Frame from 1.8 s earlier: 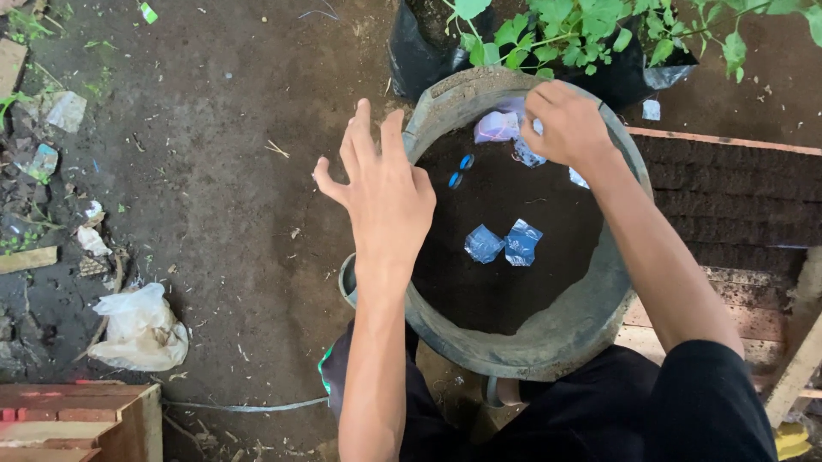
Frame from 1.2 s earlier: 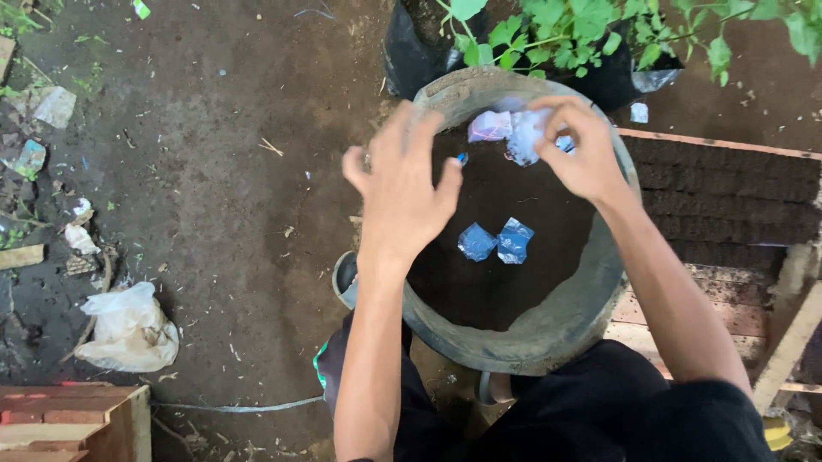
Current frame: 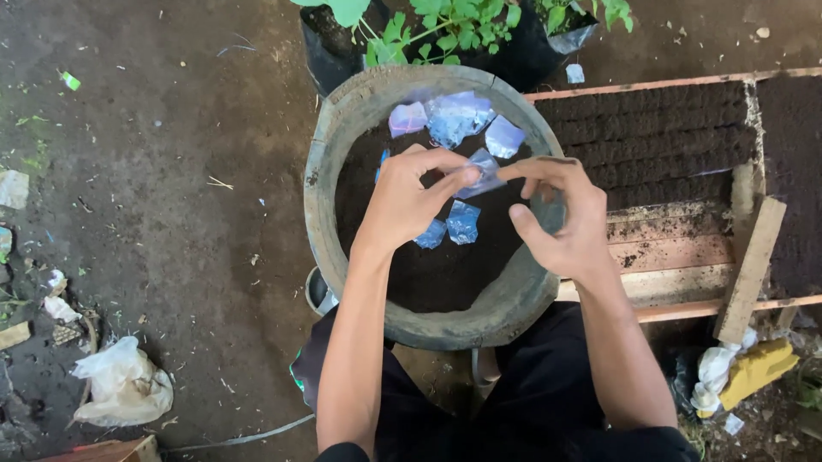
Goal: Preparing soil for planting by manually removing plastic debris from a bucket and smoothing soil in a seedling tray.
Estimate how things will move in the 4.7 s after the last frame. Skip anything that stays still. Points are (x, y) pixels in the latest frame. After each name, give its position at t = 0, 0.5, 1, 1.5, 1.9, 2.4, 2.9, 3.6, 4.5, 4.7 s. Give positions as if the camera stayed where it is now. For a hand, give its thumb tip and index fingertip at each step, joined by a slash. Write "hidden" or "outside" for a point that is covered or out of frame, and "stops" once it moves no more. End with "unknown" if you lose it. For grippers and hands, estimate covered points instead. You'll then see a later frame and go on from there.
small clear plastic seedling bag: (480, 173) (468, 172) (451, 179) (440, 181) (444, 179) (438, 186) (442, 178) (438, 198) (300, 205) (304, 211)
left hand: (473, 168)/(479, 169) (461, 168)/(476, 167) (452, 176)/(464, 173) (441, 181)/(454, 176) (441, 174)/(453, 173) (437, 168)/(444, 162) (431, 169)/(454, 182) (420, 183)/(428, 180) (330, 184)/(302, 182) (333, 193)/(303, 190)
right hand: (517, 198)/(519, 168) (508, 201)/(508, 175) (481, 205)/(485, 174) (470, 209)/(474, 162) (476, 222)/(473, 157) (473, 239)/(444, 177) (468, 231)/(426, 188) (535, 193)/(456, 198) (363, 231)/(388, 247) (340, 220)/(364, 233)

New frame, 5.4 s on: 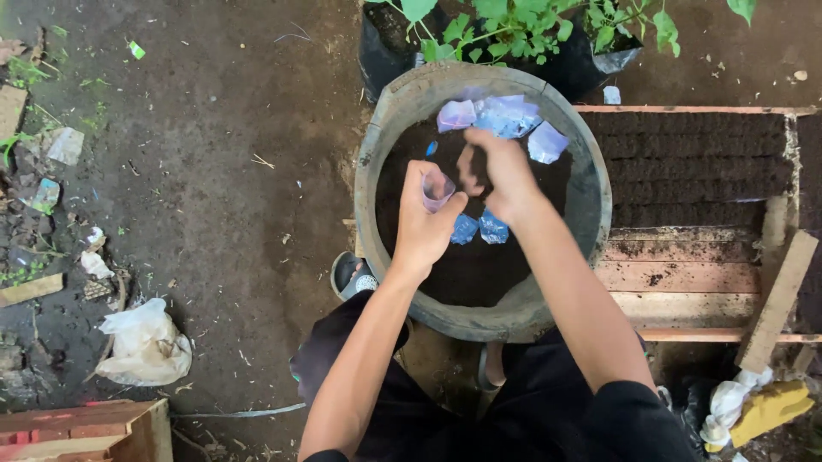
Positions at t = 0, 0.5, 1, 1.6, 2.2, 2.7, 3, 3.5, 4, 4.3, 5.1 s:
small clear plastic seedling bag: (437, 191) (474, 204) (479, 209) (481, 210) (484, 210) (475, 205) (468, 214) (474, 226) (490, 201) (522, 192) (766, 213)
left hand: (460, 193)/(442, 186) (504, 206)/(484, 199) (511, 208)/(486, 202) (515, 218)/(495, 201) (522, 222)/(496, 203) (466, 183)/(480, 194) (440, 175)/(476, 204) (441, 181)/(473, 199) (436, 184)/(482, 185) (474, 183)/(508, 174) (549, 165)/(498, 139)
right hand: (467, 129)/(467, 159) (503, 97)/(502, 138) (505, 95)/(504, 147) (537, 92)/(529, 159) (539, 99)/(528, 166) (610, 98)/(589, 163) (577, 131)/(554, 187) (548, 144)/(513, 199) (477, 196)/(487, 191) (513, 201)/(514, 185) (755, 217)/(756, 212)

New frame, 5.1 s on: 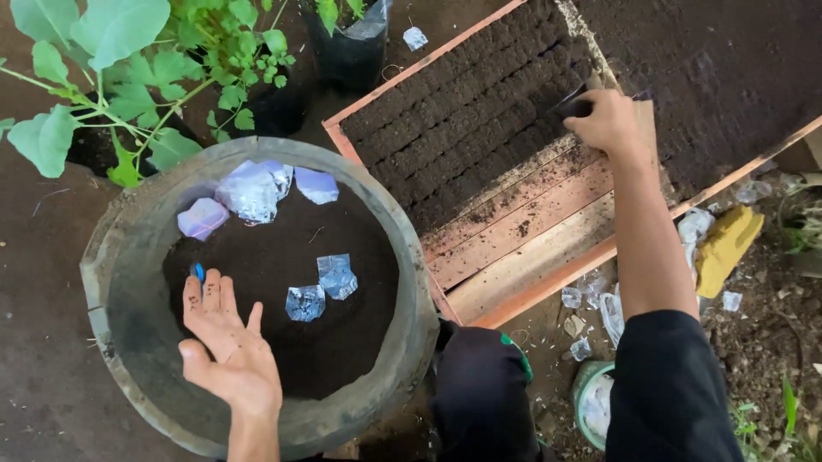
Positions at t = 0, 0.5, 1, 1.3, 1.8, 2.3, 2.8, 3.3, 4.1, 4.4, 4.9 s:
small clear plastic seedling bag: (578, 109) (568, 110) (579, 91) (562, 108) (570, 117) (574, 118) (571, 124) (569, 115) stops
small bluish clear plastic seedling bag: (337, 276) (337, 276) (337, 276) (337, 276) (337, 276) (337, 276) (337, 276) (337, 276) (350, 270) (339, 266) (242, 318)
left hand: (182, 338)/(188, 275) (174, 335)/(181, 274) (163, 333)/(188, 271) (155, 329)/(182, 301) (176, 318)/(174, 312) (198, 307)/(173, 294) (195, 315)/(167, 294) (196, 311)/(197, 304) (199, 340)/(168, 316) (232, 340)/(212, 313) (202, 347)/(227, 314)
right hand: (568, 121)/(570, 111) (579, 99)/(560, 110) (567, 74)/(582, 104) (546, 101)/(551, 117) (566, 119)/(581, 113) (578, 112)/(589, 119) (593, 112)/(585, 111) (593, 98)/(595, 109) (359, 277)/(369, 272) (340, 281)/(349, 263) (262, 320)/(289, 345)

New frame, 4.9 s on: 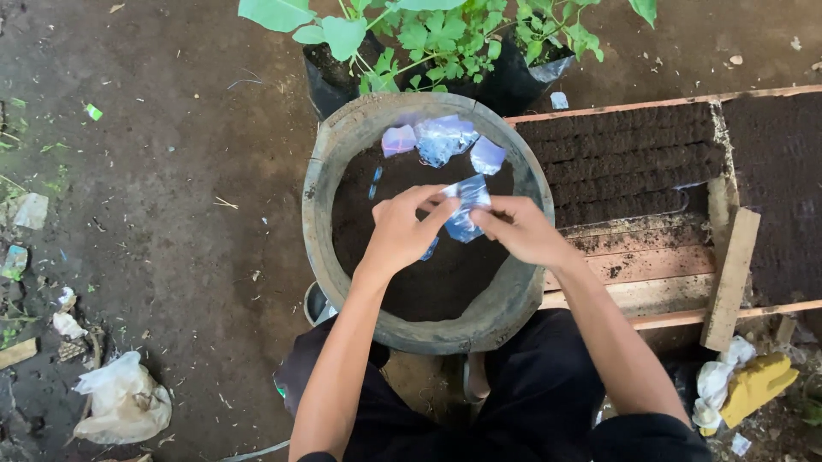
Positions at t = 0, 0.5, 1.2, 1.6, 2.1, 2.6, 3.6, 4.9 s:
small bluish clear plastic seedling bag: (467, 199) (463, 218) (458, 212) (437, 232) (440, 223) (417, 217) (392, 236) (360, 216)
left hand: (457, 197)/(450, 194) (470, 219)/(464, 223) (450, 214)/(458, 214) (432, 223)/(442, 219) (435, 217)/(440, 208) (416, 201)/(428, 203) (427, 236)/(402, 226) (384, 208)/(361, 204)
right hand: (473, 209)/(482, 237) (468, 211)/(465, 219) (471, 226)/(466, 204) (457, 245)/(446, 228) (460, 242)/(430, 213) (445, 257)/(405, 222) (398, 293)/(437, 289) (362, 245)/(367, 242)

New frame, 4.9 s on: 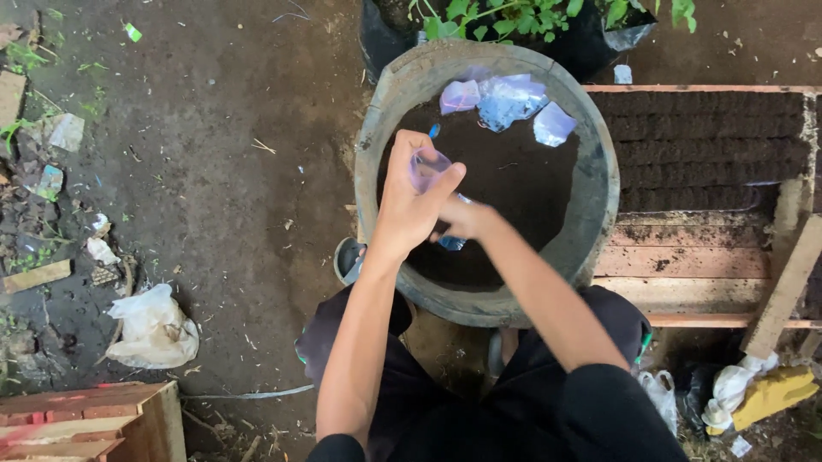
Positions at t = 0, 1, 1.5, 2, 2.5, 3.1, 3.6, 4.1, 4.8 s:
small bluish clear plastic seedling bag: (429, 171) (571, 202) (584, 207) (587, 209) (578, 209) (585, 211) (586, 214) (580, 216) (574, 213)
left hand: (459, 164)/(432, 158) (589, 213)/(581, 199) (602, 214)/(592, 202) (600, 219)/(592, 204) (598, 218)/(590, 205) (599, 233)/(602, 203) (605, 238)/(601, 212) (605, 242)/(588, 213) (599, 245)/(593, 211)
right hand: (406, 203)/(409, 201) (658, 110)/(645, 141) (671, 111)/(652, 147) (679, 110)/(660, 157) (709, 103)/(668, 160) (686, 115)/(656, 173) (700, 115)/(662, 176) (706, 117)/(664, 180) (690, 120)/(653, 175)

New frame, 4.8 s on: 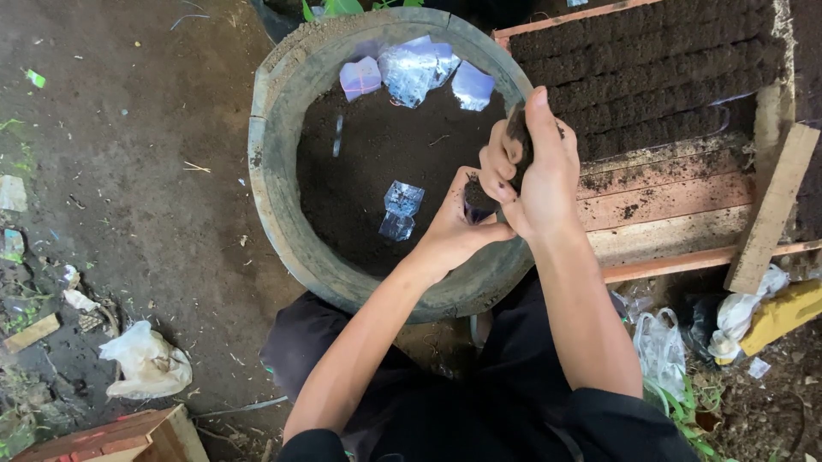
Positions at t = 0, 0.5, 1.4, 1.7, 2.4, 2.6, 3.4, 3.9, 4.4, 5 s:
small bluish clear plastic seedling bag: (479, 201) (477, 206) (480, 193) (468, 200) (468, 210) (467, 209) (456, 198) (477, 175) (764, 147) (750, 113)
left hand: (512, 233)/(499, 196) (458, 180)/(477, 181) (458, 164)/(492, 165) (458, 167)/(484, 178) (465, 171)/(493, 207) (455, 167)/(484, 205) (435, 164)/(468, 180) (411, 169)/(463, 139) (497, 181)/(446, 129) (487, 158)/(436, 120)
right hand: (543, 92)/(519, 164) (590, 83)/(567, 163) (610, 84)/(580, 153) (593, 84)/(558, 160) (564, 96)/(527, 179) (538, 103)/(498, 192) (486, 145)/(481, 157) (466, 179)/(475, 161) (727, 155)/(749, 143) (775, 92)/(744, 111)

